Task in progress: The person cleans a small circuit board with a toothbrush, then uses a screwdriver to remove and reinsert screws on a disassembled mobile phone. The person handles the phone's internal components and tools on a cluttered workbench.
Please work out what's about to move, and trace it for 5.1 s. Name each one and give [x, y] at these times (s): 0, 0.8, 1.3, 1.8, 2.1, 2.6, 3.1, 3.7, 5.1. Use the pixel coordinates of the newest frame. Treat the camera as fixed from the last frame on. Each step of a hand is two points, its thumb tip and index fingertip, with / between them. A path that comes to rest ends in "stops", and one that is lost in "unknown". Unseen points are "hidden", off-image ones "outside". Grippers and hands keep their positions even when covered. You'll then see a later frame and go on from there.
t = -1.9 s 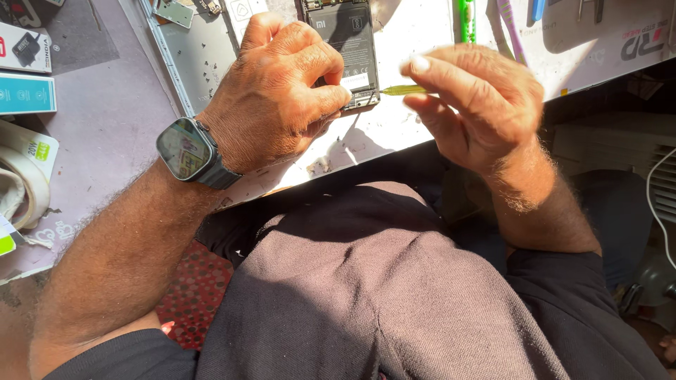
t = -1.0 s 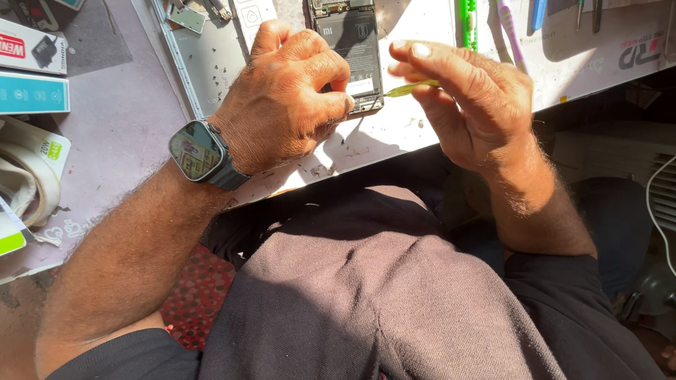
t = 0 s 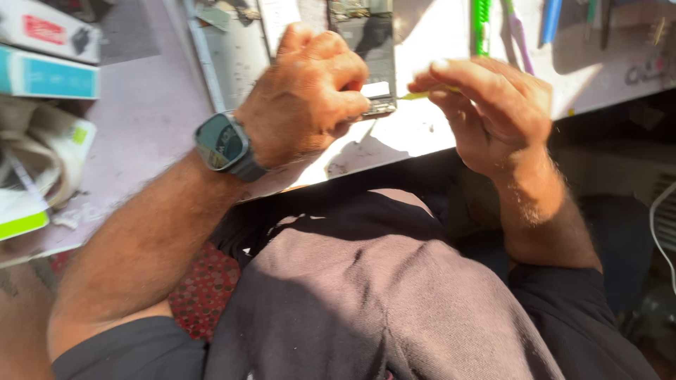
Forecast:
green precision screwdriver: [438, 92] outside outside outside outside outside outside outside [422, 105]
left hand: [355, 120]/[357, 116] [362, 109]/[354, 111] [366, 119]/[358, 121] [298, 41]/[290, 17] [322, 52]/[314, 17] [323, 43]/[307, 38] [321, 39]/[304, 37] [324, 41]/[301, 44] [348, 118]/[362, 108]
right hand: [430, 83]/[443, 59] outside outside outside outside outside outside [396, 1]/outside [403, 108]/[432, 74]

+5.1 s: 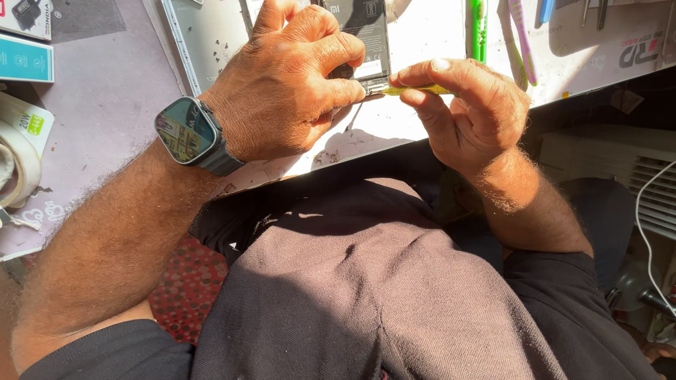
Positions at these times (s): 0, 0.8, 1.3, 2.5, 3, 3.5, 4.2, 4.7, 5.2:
green precision screwdriver: [423, 90] [409, 88] [413, 82] [412, 65] [244, 24] [258, 10] outside outside outside
opened phone with black battery: [356, 32] [349, 18] [356, 7] [344, 38] [348, 33] [352, 28] stops
left hand: [344, 106]/[358, 96] [344, 104]/[363, 97] [344, 96]/[366, 92] [335, 91]/[345, 84] unknown
right hand: [402, 93]/[433, 57] [398, 90]/[406, 61] [398, 94]/[409, 53] [395, 68]/[410, 13] [234, 12]/outside outside outside outside [389, 1]/outside

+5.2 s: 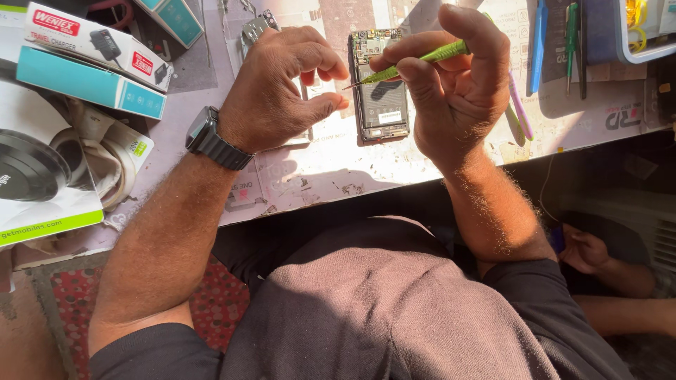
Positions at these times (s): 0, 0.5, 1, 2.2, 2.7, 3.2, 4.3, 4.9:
green precision screwdriver: [410, 64] [416, 154] [403, 151] [384, 145] [394, 141] [390, 146] [386, 135] [390, 136]
opened phone with black battery: [380, 87] [383, 102] [385, 101] [385, 97] [386, 95] [384, 97] [378, 76] [379, 84]
left hand: [345, 103]/[341, 83] [361, 142]/[363, 144] [356, 137]/[360, 138] [359, 137]/[370, 136] [357, 138]/[368, 134] [360, 139]/[366, 134] [341, 132]/[367, 132] [343, 130]/[363, 129]
right hand: [408, 71]/[447, 14] [412, 158]/[433, 129] [391, 153]/[412, 129] [382, 153]/[386, 123] [384, 145]/[389, 117] [382, 153]/[390, 127] [374, 148]/[376, 113] [383, 134]/[385, 110]

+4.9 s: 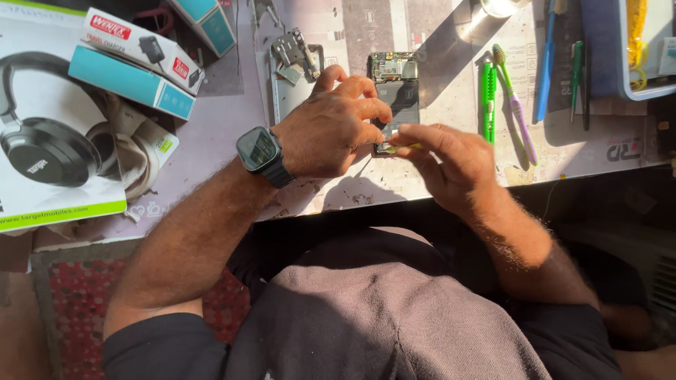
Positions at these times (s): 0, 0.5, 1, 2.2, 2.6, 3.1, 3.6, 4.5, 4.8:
green precision screwdriver: [410, 148] [326, 88] [320, 86] [407, 61] [411, 64] [423, 60] [425, 67] [424, 72] [424, 73]
right hand: [402, 145]/[407, 123] [325, 79]/[324, 58] [317, 77]/[313, 57] [408, 62]/[430, 12] [413, 65]/[434, 15] [419, 66]/[444, 11] [426, 69]/[459, 14] [426, 75]/[457, 19] [424, 76]/[458, 20]

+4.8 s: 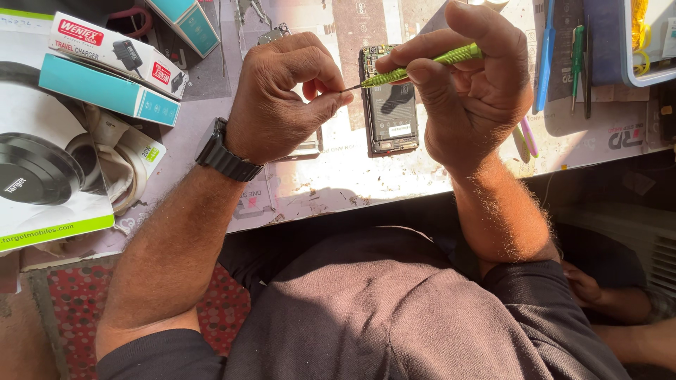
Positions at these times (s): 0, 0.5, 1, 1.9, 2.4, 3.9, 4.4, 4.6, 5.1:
green precision screwdriver: [416, 69] [413, 76] [416, 79] [412, 149] [412, 147] [399, 146] [381, 139] [374, 129] [366, 127]
opened phone with black battery: [391, 101] [391, 101] [391, 101] [392, 106] [394, 107] [392, 108] [375, 99] [365, 88] [361, 85]
left hand: [352, 96]/[337, 97] [348, 94]/[335, 97] [349, 97]/[334, 101] [354, 142]/[370, 134] [364, 146]/[369, 135] [362, 152]/[369, 137] [349, 151]/[360, 126] [337, 148]/[357, 124] [331, 150]/[357, 121]
right hand: [417, 72]/[453, 9] [409, 81]/[447, 25] [409, 86]/[447, 32] [404, 152]/[423, 124] [400, 149]/[418, 121] [396, 158]/[398, 131] [386, 151]/[388, 130] [373, 135]/[367, 111] [370, 141]/[365, 113]

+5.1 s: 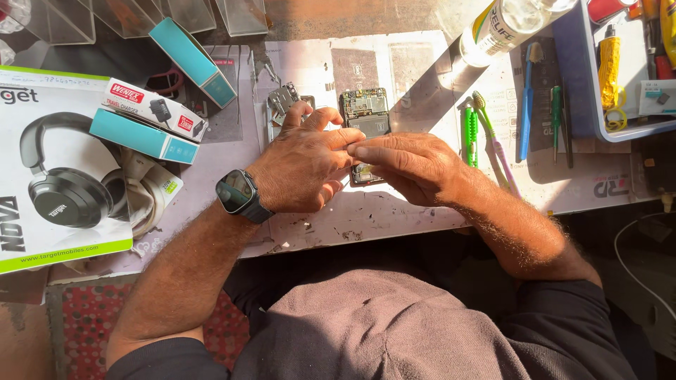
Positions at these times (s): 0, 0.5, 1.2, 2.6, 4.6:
green precision screwdriver: [364, 168] [364, 169] [360, 175] [364, 173] [307, 129]
opened phone with black battery: [367, 135] [366, 139] [363, 149] [365, 149] [346, 158]
left hand: [337, 188]/[360, 164] [337, 193]/[365, 163] [339, 190]/[356, 170] [340, 175]/[360, 162] [286, 90]/[283, 110]
right hand: [369, 180]/[363, 157] [369, 170]/[362, 149] [365, 177]/[361, 156] [368, 166]/[362, 149] [305, 120]/[301, 97]

